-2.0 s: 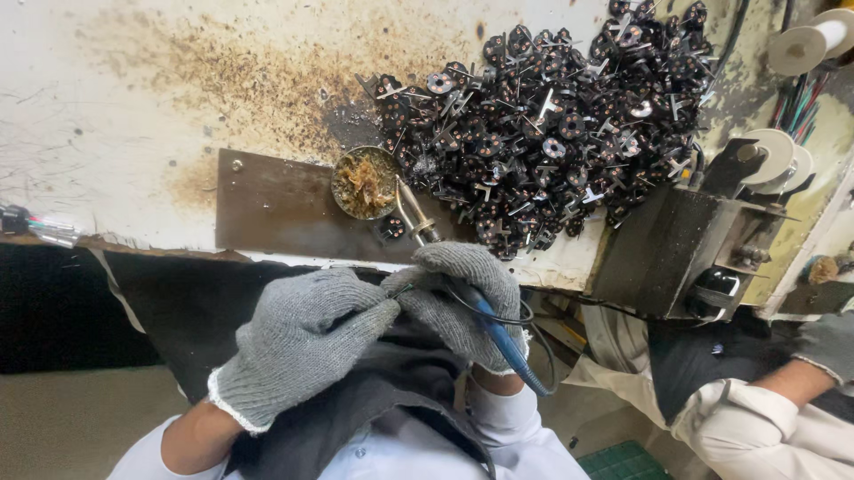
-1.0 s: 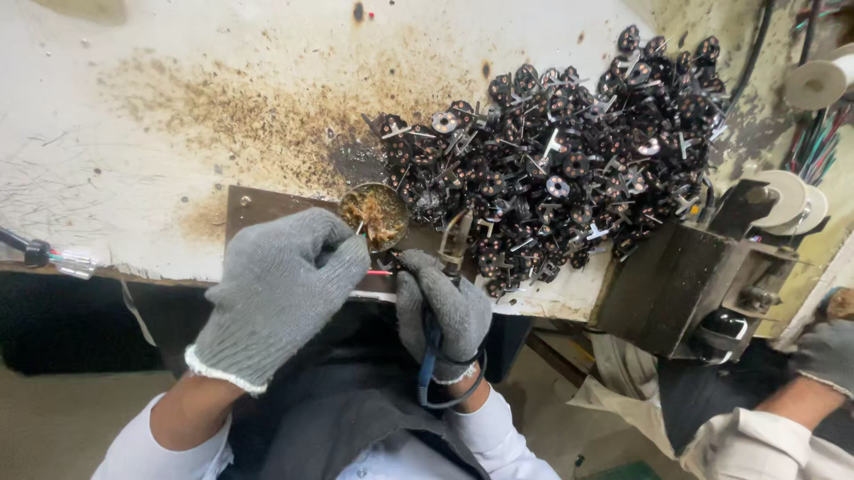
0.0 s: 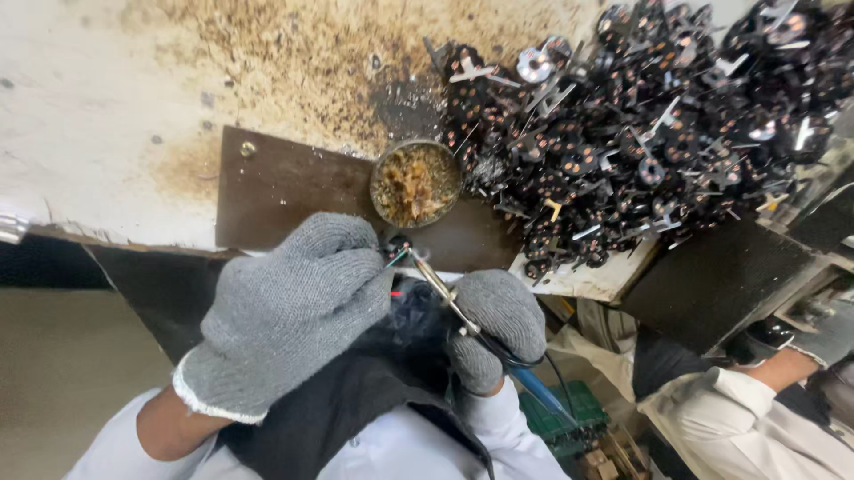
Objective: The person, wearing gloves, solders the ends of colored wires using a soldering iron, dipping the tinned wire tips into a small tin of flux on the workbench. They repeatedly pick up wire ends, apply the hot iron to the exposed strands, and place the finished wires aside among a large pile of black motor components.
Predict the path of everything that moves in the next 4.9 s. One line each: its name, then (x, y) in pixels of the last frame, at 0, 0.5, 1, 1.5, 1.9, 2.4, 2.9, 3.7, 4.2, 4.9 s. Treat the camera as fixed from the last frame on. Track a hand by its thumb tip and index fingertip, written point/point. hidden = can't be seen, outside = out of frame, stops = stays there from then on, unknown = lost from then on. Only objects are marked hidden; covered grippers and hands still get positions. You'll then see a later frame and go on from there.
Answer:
blue-handled soldering iron: (491, 343) (488, 341) (488, 342) (497, 348) (454, 344) (474, 351) (474, 345) (547, 335) (547, 321) (475, 338)
cable with red, green and black wires: (388, 265) (389, 268) (389, 267) (392, 266) (393, 267) (392, 265) (393, 269) (395, 267) (394, 269) (385, 283)
left hand: (387, 291)/(380, 265) (391, 298)/(378, 279) (394, 291)/(379, 278) (392, 294)/(379, 284) (398, 293)/(375, 284) (393, 291)/(382, 276) (397, 288)/(386, 275) (396, 292)/(373, 285) (397, 296)/(375, 283) (388, 323)/(392, 298)
right hand: (445, 321)/(455, 300) (434, 330)/(445, 305) (438, 318)/(449, 291) (452, 334)/(461, 306) (418, 337)/(429, 312) (431, 342)/(443, 308) (446, 319)/(449, 292) (451, 291)/(470, 270) (463, 299)/(476, 283) (430, 331)/(459, 335)

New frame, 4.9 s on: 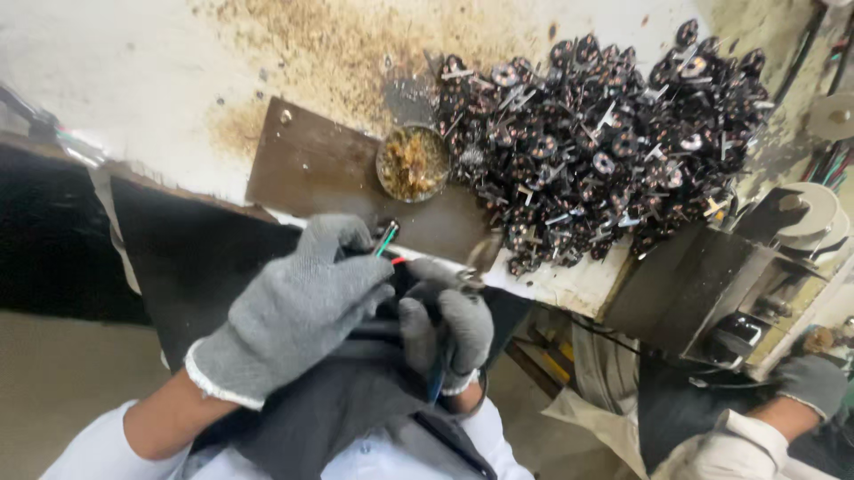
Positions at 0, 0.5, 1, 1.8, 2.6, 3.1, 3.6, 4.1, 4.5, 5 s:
blue-handled soldering iron: (456, 309) (448, 297) (467, 306) (475, 277) (424, 280) (417, 277) (435, 284) (457, 296) (483, 337) (474, 347)
cable with red, green and black wires: (379, 251) (392, 257) (399, 283) (373, 191) (385, 227) (386, 226) (389, 241) stops
round black component with metal tab: (387, 229) (397, 244) (405, 251) (390, 213) (402, 232) (405, 244) (396, 235) stops
left hand: (380, 290)/(384, 262) (385, 291)/(392, 266) (391, 295)/(388, 279) (385, 210)/(362, 201) (377, 239)/(367, 229) (369, 231)/(366, 222) (382, 261)/(375, 240) (392, 254)/(375, 243) (395, 267)/(382, 247) (398, 257)/(380, 247)
right hand: (417, 305)/(442, 304) (413, 279)/(415, 260) (421, 298)/(447, 278) (429, 249)/(448, 238) (403, 257)/(417, 255) (384, 275)/(406, 268) (405, 251)/(420, 264) (430, 279)/(457, 260) (441, 336)/(454, 317) (445, 332)/(455, 307)

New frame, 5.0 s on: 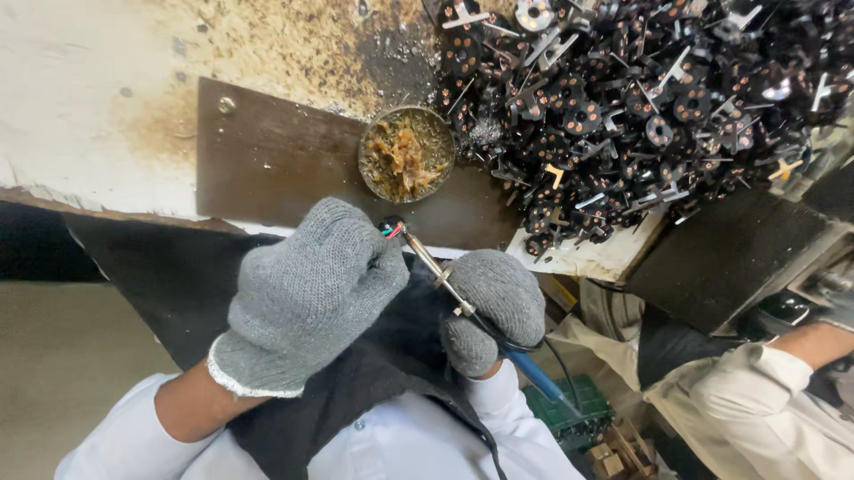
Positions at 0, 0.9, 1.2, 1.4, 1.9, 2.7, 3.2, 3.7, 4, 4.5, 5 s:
blue-handled soldering iron: (486, 325) (507, 312) (488, 323) (464, 330) (477, 320) (531, 276) (557, 283) (554, 293) (543, 291) (499, 284) (480, 271)
cable with red, green and black wires: (388, 235) (391, 234) (394, 233) (392, 233) (396, 231) (397, 229) (397, 230) (368, 229) (314, 218) (322, 216) (334, 219)
round black component with metal tab: (392, 227) (392, 227) (392, 227) (392, 227) (392, 227) (392, 227) (392, 227) (374, 224) (321, 212) (332, 206) (344, 210)
round black component with metal tab: hidden hidden hidden hidden hidden hidden hidden hidden (532, 226) (481, 238) (420, 216)
left hand: (398, 254)/(376, 246) (397, 251)/(372, 252) (401, 255)/(375, 252) (404, 258)/(378, 255) (400, 255)/(390, 238) (400, 248)/(387, 235) (405, 243)/(389, 241) (376, 245)/(361, 232) (322, 235)/(300, 221) (332, 234)/(311, 220) (349, 232)/(331, 219)
right hand: (454, 310)/(465, 283) (451, 301)/(456, 267) (443, 324)/(449, 286) (436, 327)/(443, 290) (441, 311)/(447, 275) (510, 281)/(498, 256) (519, 263)/(570, 256) (532, 255)/(592, 265) (513, 245)/(568, 253) (451, 241)/(498, 235) (456, 232)/(481, 235)

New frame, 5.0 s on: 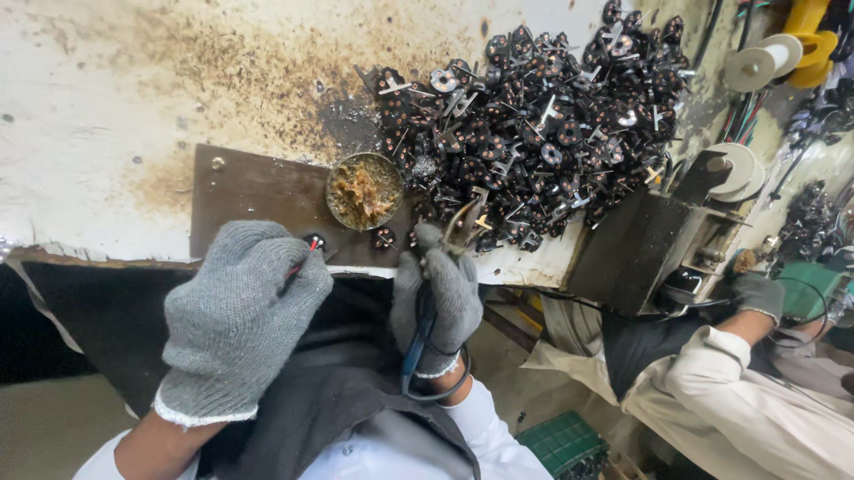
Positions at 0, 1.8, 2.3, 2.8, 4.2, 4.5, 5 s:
blue-handled soldering iron: (434, 283) (389, 276) (457, 297) (494, 289) (441, 302) (449, 294) (434, 283)
left hand: (321, 262)/(305, 252) outside unknown
right hand: (410, 255)/(429, 251) (346, 268)/(364, 255) (443, 276)/(455, 246) (458, 286)/(479, 248) (376, 313)/(437, 271) (386, 308)/(441, 252) (376, 306)/(422, 244)

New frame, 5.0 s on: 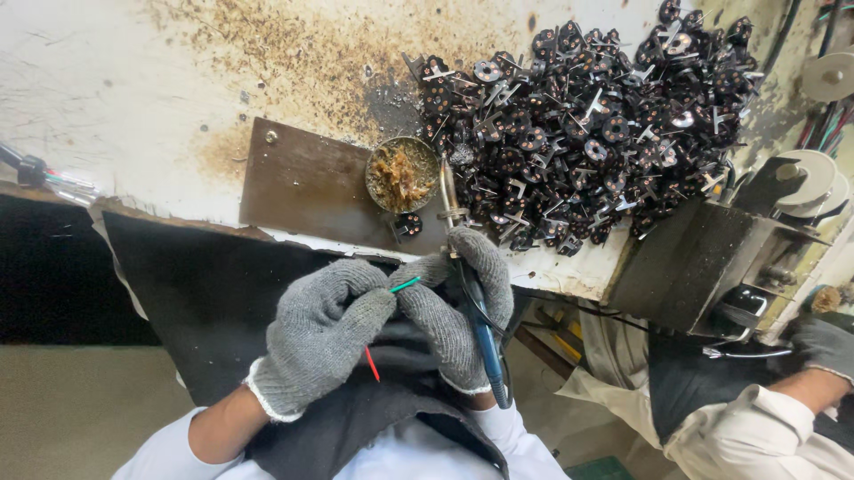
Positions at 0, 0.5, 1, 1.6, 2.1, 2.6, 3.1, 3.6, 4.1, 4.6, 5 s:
blue-handled soldering iron: (466, 277) (496, 277) (488, 290) (466, 275) (447, 272) (494, 322) (492, 335) (502, 320) (508, 321) (467, 330) (475, 328)
cable with red, green and black wires: (392, 291) (394, 302) (406, 303) (361, 211) (372, 237) (391, 246) stops
left hand: (384, 301)/(389, 294) (384, 304)/(391, 308) (399, 319)/(396, 300) (367, 218)/(355, 212) (359, 235)/(349, 228) (385, 258)/(381, 239) (387, 267)/(381, 244) (385, 264)/(378, 245) stops
right hand: (407, 295)/(456, 238) (438, 319)/(495, 249) (427, 301)/(481, 245) (425, 242)/(435, 235) (410, 239)/(416, 228) (445, 295)/(455, 272) (454, 317)/(460, 303) (457, 313)/(457, 293) (467, 315)/(458, 295) (441, 309)/(449, 287) (427, 309)/(433, 287)

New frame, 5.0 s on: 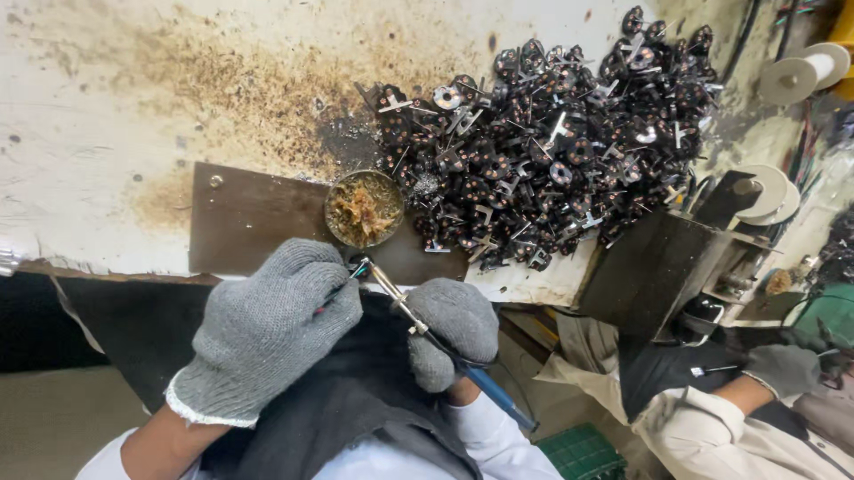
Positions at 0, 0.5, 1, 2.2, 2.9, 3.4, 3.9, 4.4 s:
blue-handled soldering iron: (446, 348) (447, 341) (445, 346) (490, 320) (532, 369) (453, 345) (446, 320) (448, 302)
round black component with metal tab: (359, 265) (359, 265) (359, 265) (359, 265) (358, 251) (356, 287) (371, 294) (359, 266)
cable with red, green and black wires: (352, 275) (354, 275) (353, 276) (353, 271) (348, 263) (345, 308) (369, 327) (354, 273)
left hand: (355, 293)/(342, 280) (357, 296)/(343, 280) (357, 298)/(342, 280) (354, 291)/(337, 282) (355, 273)/(341, 268) (354, 349)/(351, 316) (365, 347)/(362, 325) (351, 283)/(339, 278)
right hand: (398, 332)/(403, 307) (407, 329)/(407, 305) (411, 325)/(410, 301) (461, 298)/(465, 272) (488, 316)/(504, 290) (410, 331)/(430, 315) (392, 334)/(444, 283) (400, 273)/(416, 262)

